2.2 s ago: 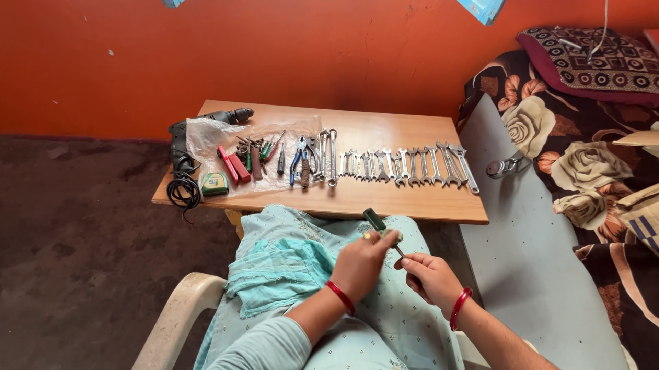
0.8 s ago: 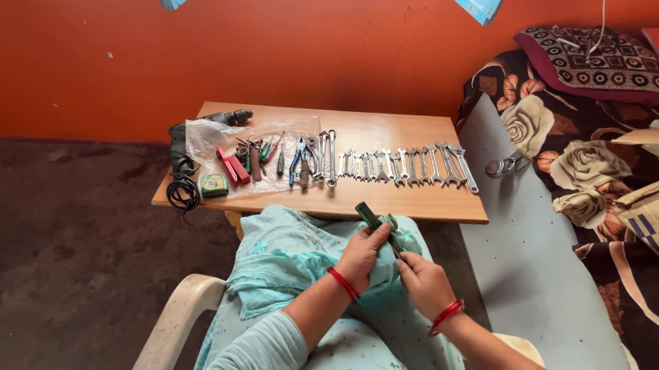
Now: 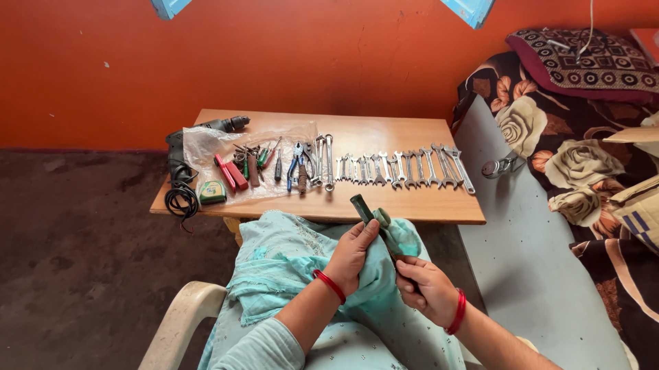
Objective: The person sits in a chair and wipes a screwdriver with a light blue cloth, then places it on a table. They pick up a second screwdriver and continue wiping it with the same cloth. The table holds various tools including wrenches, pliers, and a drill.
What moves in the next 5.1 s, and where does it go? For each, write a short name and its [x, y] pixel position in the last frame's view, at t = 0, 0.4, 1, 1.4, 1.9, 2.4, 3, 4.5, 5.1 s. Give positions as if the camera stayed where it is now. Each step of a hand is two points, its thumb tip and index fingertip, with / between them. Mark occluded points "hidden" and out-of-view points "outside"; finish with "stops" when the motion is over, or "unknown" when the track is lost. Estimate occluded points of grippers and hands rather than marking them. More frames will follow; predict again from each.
large green-handled screwdriver: [383, 232] [381, 234] [382, 234] [392, 233] [382, 242] [379, 250] [373, 257] [376, 256] [382, 245]
light blue cloth: [314, 270] [312, 275] [312, 275] [314, 269] [296, 274] stops
left hand: [374, 223]/[383, 227] [376, 226]/[384, 230] [382, 233]/[385, 238] [357, 221]/[363, 224] [366, 235]/[374, 222] [357, 230]/[358, 219] [348, 237]/[357, 223] [354, 222]/[354, 231] [357, 231]/[364, 222]
right hand: [401, 262]/[397, 268] [396, 263]/[388, 260] [397, 261]/[389, 257] [407, 256]/[395, 258] [398, 261]/[389, 265] [397, 267]/[387, 272] [390, 275]/[381, 277] [397, 274]/[394, 263] [398, 265]/[387, 267]

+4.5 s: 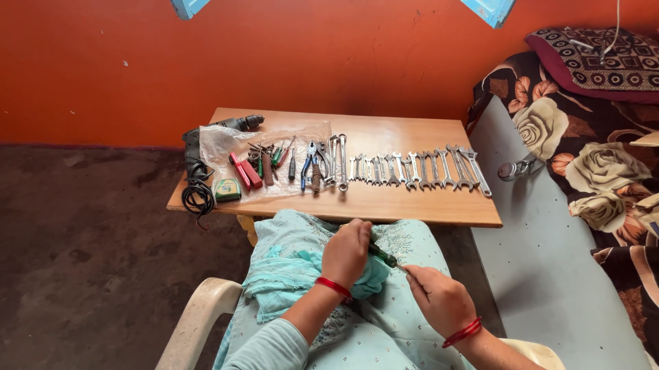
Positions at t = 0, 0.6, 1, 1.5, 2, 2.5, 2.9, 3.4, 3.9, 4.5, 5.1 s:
left hand: [366, 224]/[366, 234] [369, 234]/[376, 225] [369, 229]/[373, 220] [369, 227]/[368, 223] [369, 230]/[363, 227] [368, 232]/[361, 230] [359, 228]/[355, 227] [348, 224]/[345, 224] [388, 249]/[395, 244] [365, 232]/[370, 223] [362, 231]/[367, 222]
right hand: [410, 278]/[407, 267] [410, 268]/[399, 270] [406, 272]/[397, 272] [406, 276]/[403, 268] [405, 275]/[404, 266] [405, 276]/[404, 266] [405, 277]/[406, 267] [404, 279]/[403, 267] [408, 269]/[402, 269] [404, 274]/[395, 278] [402, 276]/[401, 270]

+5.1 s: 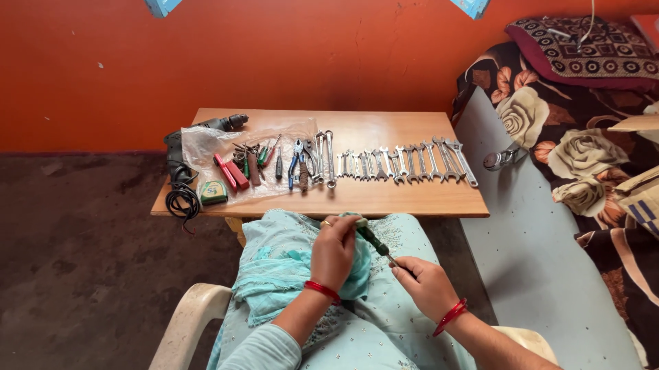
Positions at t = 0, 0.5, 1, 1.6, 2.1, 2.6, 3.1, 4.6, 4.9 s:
left hand: [353, 227]/[357, 218] [350, 228]/[354, 221] [349, 229]/[353, 221] [344, 222]/[349, 214] [353, 232]/[361, 219] [357, 233]/[362, 221] [355, 232]/[360, 220] [361, 232]/[363, 222] [378, 255]/[384, 241]

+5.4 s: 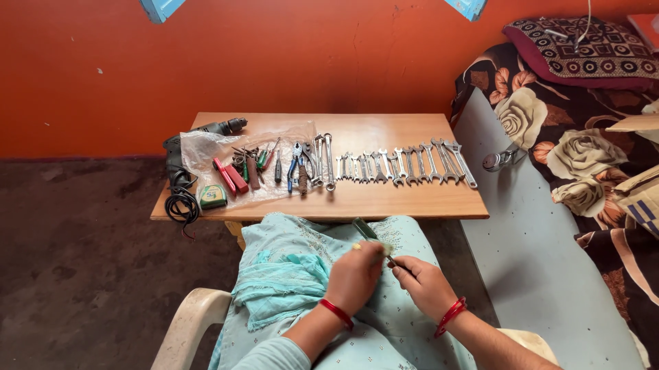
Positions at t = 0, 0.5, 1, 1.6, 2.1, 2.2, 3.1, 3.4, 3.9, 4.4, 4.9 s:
large green-handled screwdriver: [383, 250] [383, 251] [381, 252] [381, 252] [381, 253] [379, 252] [380, 254] [377, 255] [371, 263] stops
left hand: [381, 256]/[380, 246] [378, 260]/[384, 246] [375, 252]/[375, 246] [373, 248]/[375, 241] [373, 247]/[377, 241] [360, 236]/[363, 231] [377, 255]/[380, 249] [345, 232]/[346, 224] [343, 230]/[341, 230] [352, 241]/[352, 239] [350, 238]/[352, 239]
right hand: [394, 268]/[389, 262] [395, 272]/[393, 264] [391, 273]/[392, 261] [392, 275]/[393, 263] [392, 274]/[392, 263] [391, 274]/[392, 264] [393, 271]/[388, 274] [391, 276]/[388, 272] [389, 281]/[385, 270] stops

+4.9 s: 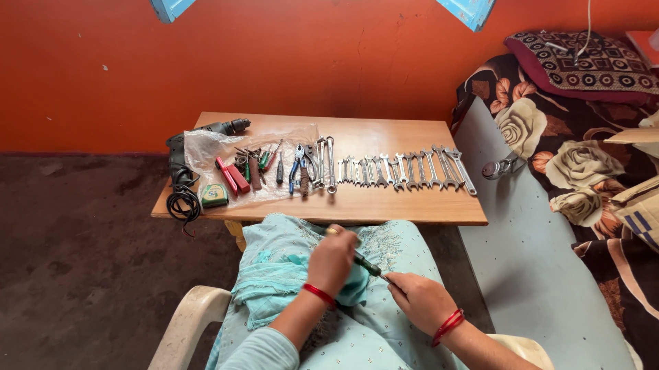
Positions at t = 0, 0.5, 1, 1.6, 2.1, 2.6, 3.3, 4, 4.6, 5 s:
large green-handled screwdriver: [372, 268] [374, 266] [377, 264] [367, 275] [377, 253] [376, 254] [372, 251] [363, 247] [357, 239] [398, 287]
light blue cloth: [291, 284] [287, 285] [288, 280] [294, 285] [304, 281] [310, 284] [308, 284] [308, 285] [310, 286] [305, 291]
left hand: [353, 242]/[354, 243] [381, 272]/[367, 266] [326, 227]/[328, 229] [336, 234]/[341, 249] [345, 226]/[351, 223] [370, 242]/[376, 238] [363, 239]/[371, 244] [359, 234]/[367, 242] [364, 245]/[370, 253] [401, 292]/[400, 297]
right hand: [391, 288]/[386, 275] [394, 285]/[387, 275] [401, 283]/[395, 271] [388, 293]/[383, 280] [394, 274]/[386, 267] [391, 275]/[387, 269] [390, 279]/[377, 282] [386, 277]/[385, 290] [380, 289]/[380, 284] [414, 265]/[398, 253]

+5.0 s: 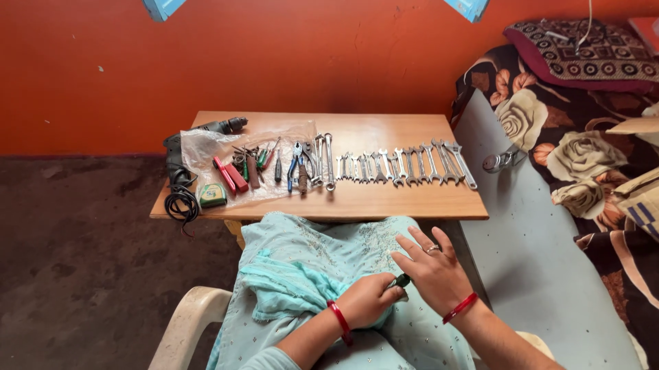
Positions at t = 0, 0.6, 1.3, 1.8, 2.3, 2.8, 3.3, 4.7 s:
large green-handled screwdriver: [396, 284] [429, 241] [334, 261] [340, 246] [378, 252] [373, 205] [371, 183] [374, 201]
light blue cloth: [304, 290] [301, 278] [297, 301] [320, 301] [343, 308] [403, 327] [421, 328] hidden
small green-handled screwdriver: [263, 157] [263, 157] [263, 157] [263, 157] [263, 157] [263, 157] [263, 157] [289, 152]
left hand: [399, 289]/[399, 294] [296, 255]/[311, 239] [328, 257]/[329, 246] [332, 233]/[334, 226] [333, 249]/[330, 245] [382, 264]/[379, 256] [399, 264]/[397, 256] [399, 276]/[397, 264]
right hand: [411, 262]/[395, 250] [427, 252]/[434, 240] [337, 278]/[341, 277] [342, 262]/[345, 259] [387, 261]/[382, 258] [373, 211]/[380, 201] [368, 185]/[381, 178] [308, 174]/[301, 158]

